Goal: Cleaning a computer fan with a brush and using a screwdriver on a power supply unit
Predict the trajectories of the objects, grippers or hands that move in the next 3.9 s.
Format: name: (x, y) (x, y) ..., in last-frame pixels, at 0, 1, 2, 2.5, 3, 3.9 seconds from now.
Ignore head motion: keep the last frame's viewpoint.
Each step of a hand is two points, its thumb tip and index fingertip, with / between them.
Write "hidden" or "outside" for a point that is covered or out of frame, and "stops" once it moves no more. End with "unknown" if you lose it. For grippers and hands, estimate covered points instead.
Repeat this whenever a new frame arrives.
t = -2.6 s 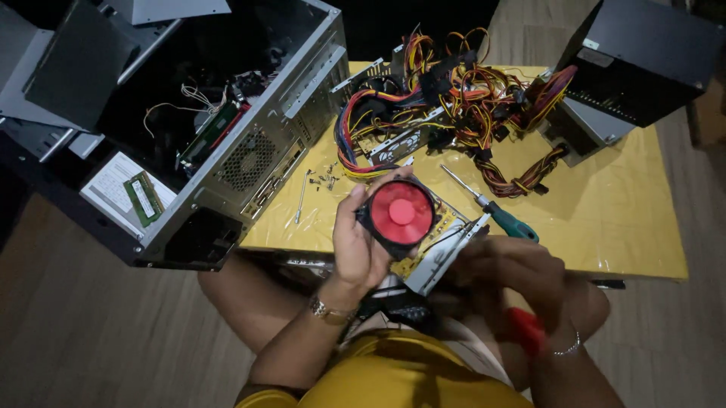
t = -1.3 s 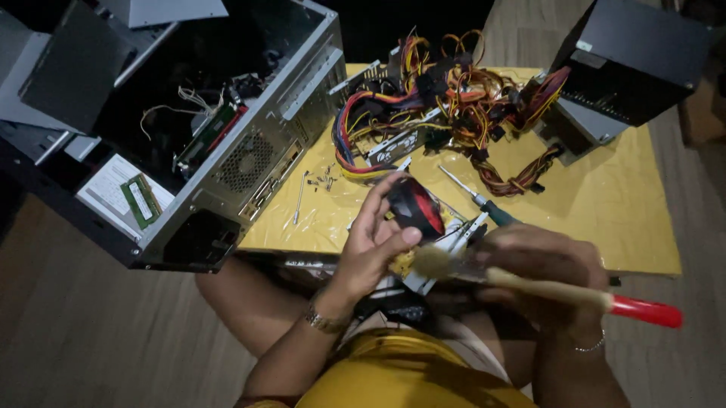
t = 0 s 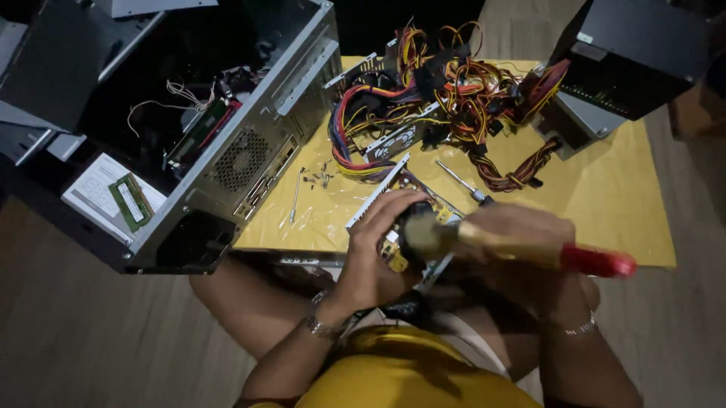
black fan with red blades: (415, 222) (395, 247) (379, 224) (383, 213) (396, 215) (398, 206)
wooden paintbrush with red tip: (518, 248) (523, 248) (512, 245) (481, 290) (535, 278) (472, 308)
left hand: (428, 268)/(425, 194) (387, 225)/(416, 212) (353, 190)/(392, 183) (355, 193)/(396, 175) (361, 190)/(403, 172) (359, 199)/(395, 169)
right hand: (468, 248)/(473, 230) (465, 242)/(458, 227) (458, 251)/(462, 231) (444, 275)/(441, 251) (481, 239)/(497, 226) (434, 285)/(424, 264)

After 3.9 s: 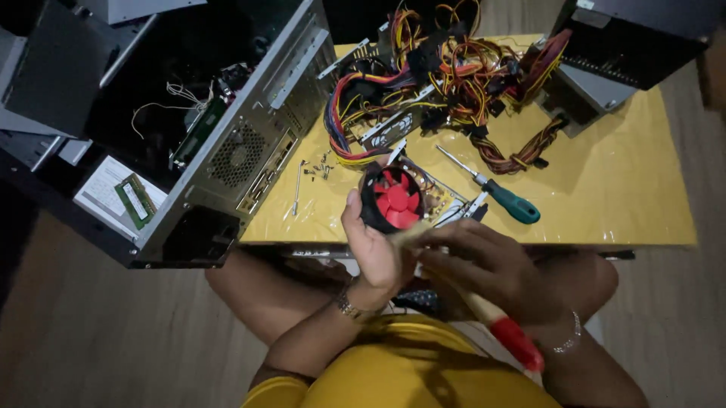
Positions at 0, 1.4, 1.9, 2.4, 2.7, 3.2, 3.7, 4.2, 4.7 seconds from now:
black fan with red blades: (395, 198) (406, 216) (421, 216) (416, 220) (413, 219) (405, 224) (404, 236) (392, 226) (398, 228)
wooden paintbrush with red tip: (471, 298) (470, 328) (511, 293) (509, 288) (519, 295) (541, 297) (536, 252) (560, 226) (537, 229)
left hand: (355, 193)/(390, 161) (380, 211)/(396, 175) (400, 231)/(432, 190) (418, 234)/(429, 187) (380, 227)/(426, 185) (369, 207)/(424, 188) (390, 217)/(419, 208) (357, 193)/(407, 188) (376, 187)/(390, 203)
right hand: (433, 276)/(421, 255) (427, 290)/(423, 267) (442, 253)/(441, 243) (445, 264)/(445, 249) (444, 272)/(441, 256) (463, 284)/(462, 264) (469, 247)/(466, 223) (477, 217)/(486, 195) (474, 220)/(479, 206)

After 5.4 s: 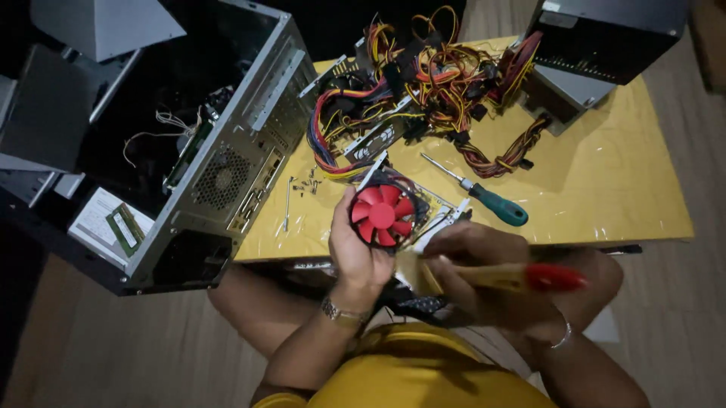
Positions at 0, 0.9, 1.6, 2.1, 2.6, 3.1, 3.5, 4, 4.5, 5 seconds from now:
black fan with red blades: (382, 215) (381, 204) (407, 197) (396, 200) (394, 201) (384, 195) (377, 196) (390, 200) (399, 214) (401, 219)
wooden paintbrush with red tip: (490, 275) (484, 286) (494, 239) (485, 318) (482, 297) (479, 316) (461, 282) (500, 290) (492, 292) (458, 269)
left hand: (346, 179)/(373, 187) (353, 172)/(372, 182) (360, 182)/(404, 165) (381, 204)/(379, 165) (364, 193)/(384, 169) (329, 183)/(393, 172) (328, 189)/(378, 166) (338, 194)/(383, 174) (357, 200)/(400, 190) (360, 199)/(409, 192)
right hand: (447, 256)/(444, 245) (441, 266)/(443, 270) (441, 240)/(433, 227) (424, 270)/(430, 261) (433, 268)/(423, 247) (432, 272)/(425, 263) (434, 251)/(413, 240) (439, 270)/(437, 249) (444, 287)/(413, 228) (439, 287)/(413, 225)

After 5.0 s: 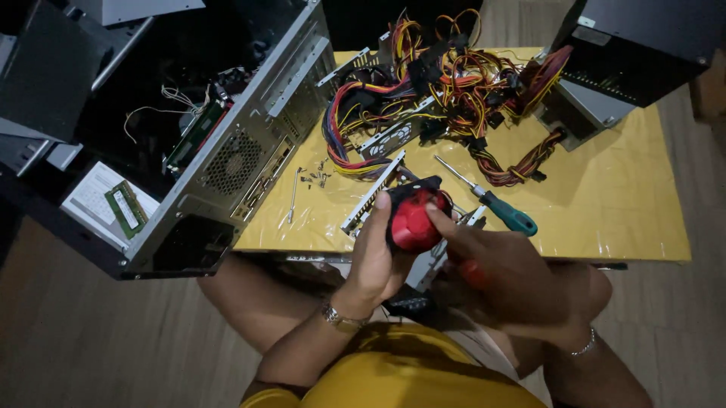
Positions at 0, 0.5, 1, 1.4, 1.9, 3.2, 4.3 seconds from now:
black fan with red blades: (415, 219) (408, 215) (386, 212) (355, 223) (428, 151) (421, 160) (421, 160)
wooden paintbrush with red tip: (472, 275) (505, 271) (595, 243) (608, 224) (555, 204) (527, 177) (527, 177)
green-handled screwdriver: (490, 199) (490, 199) (490, 199) (490, 199) (490, 199) (446, 185) (464, 195)
open power supply unit with circuit board: (420, 221) (420, 221) (420, 221) (420, 221) (420, 221) (393, 206) (392, 213)
left hand: (379, 195)/(427, 193) (365, 187)/(421, 186) (341, 186)/(401, 183) (328, 202)/(361, 196) (441, 139)/(443, 117) (432, 262)/(402, 214) (409, 276)/(398, 225)
right hand: (450, 291)/(433, 226) (454, 291)/(439, 257) (531, 224)/(531, 198) (584, 182)/(604, 176) (537, 206)/(556, 170) (517, 227)/(524, 216) (561, 237)/(586, 198)

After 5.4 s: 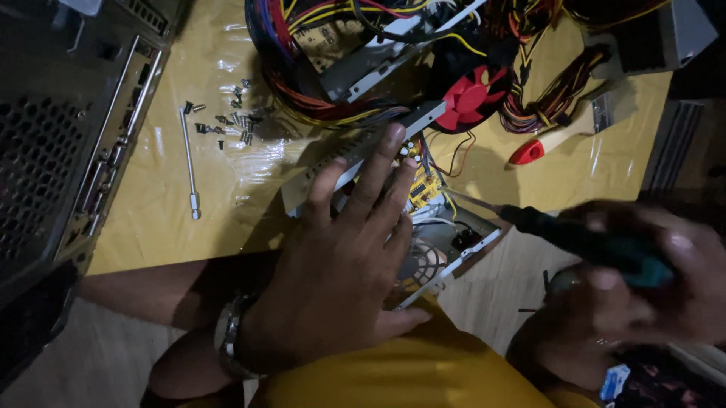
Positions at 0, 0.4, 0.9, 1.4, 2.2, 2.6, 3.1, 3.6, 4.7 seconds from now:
green-handled screwdriver: (558, 232) (556, 219) (566, 218) (565, 210) (576, 207) (566, 218) (562, 225) (573, 206) (586, 227)
open power supply unit with circuit board: (406, 206) (404, 208) (405, 207) (406, 209) (394, 200) (387, 204) stops
left hand: (440, 310)/(398, 221) (435, 310)/(398, 218) (436, 310)/(406, 215) (446, 314)/(421, 204) (512, 209)/(559, 173) (525, 225)/(535, 202) (530, 210)/(532, 190) (536, 226)/(569, 179) (533, 227)/(526, 203)
right hand: (602, 246)/(679, 233) (629, 276)/(706, 228) (666, 259)/(699, 203) (646, 255)/(718, 179) (617, 216)/(690, 174) (581, 216)/(648, 164) (584, 231)/(671, 196) (628, 219)/(698, 180) (634, 232)/(699, 177)

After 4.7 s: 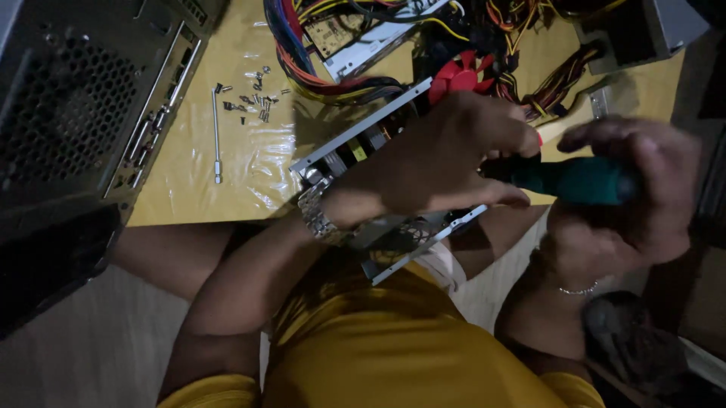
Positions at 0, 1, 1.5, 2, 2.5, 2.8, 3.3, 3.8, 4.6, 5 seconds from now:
green-handled screwdriver: (550, 178) (546, 158) (555, 147) (624, 171) (492, 161) (460, 163) (450, 172) (456, 166) (490, 161) (481, 161)
open power supply unit with circuit board: (386, 178) (386, 178) (386, 178) (386, 178) (389, 172) (389, 173) (393, 178) (392, 173) (397, 168) (393, 166)
left hand: (516, 196)/(508, 171) (508, 179)/(521, 150) (515, 187)/(511, 150) (440, 177)/(454, 172) (420, 207)/(418, 208) (410, 204)/(417, 205) (418, 208)/(418, 198) (421, 203)/(428, 184) (456, 174)/(456, 164) (456, 169)/(464, 170)
right hand: (605, 193)/(653, 135) (561, 168)/(645, 124) (565, 154)/(666, 123) (667, 183)/outside (464, 182)/(473, 175) (448, 183)/(477, 180) (455, 188)/(460, 174) (462, 181)/(459, 171) (466, 181)/(512, 179) (474, 181)/(512, 169)

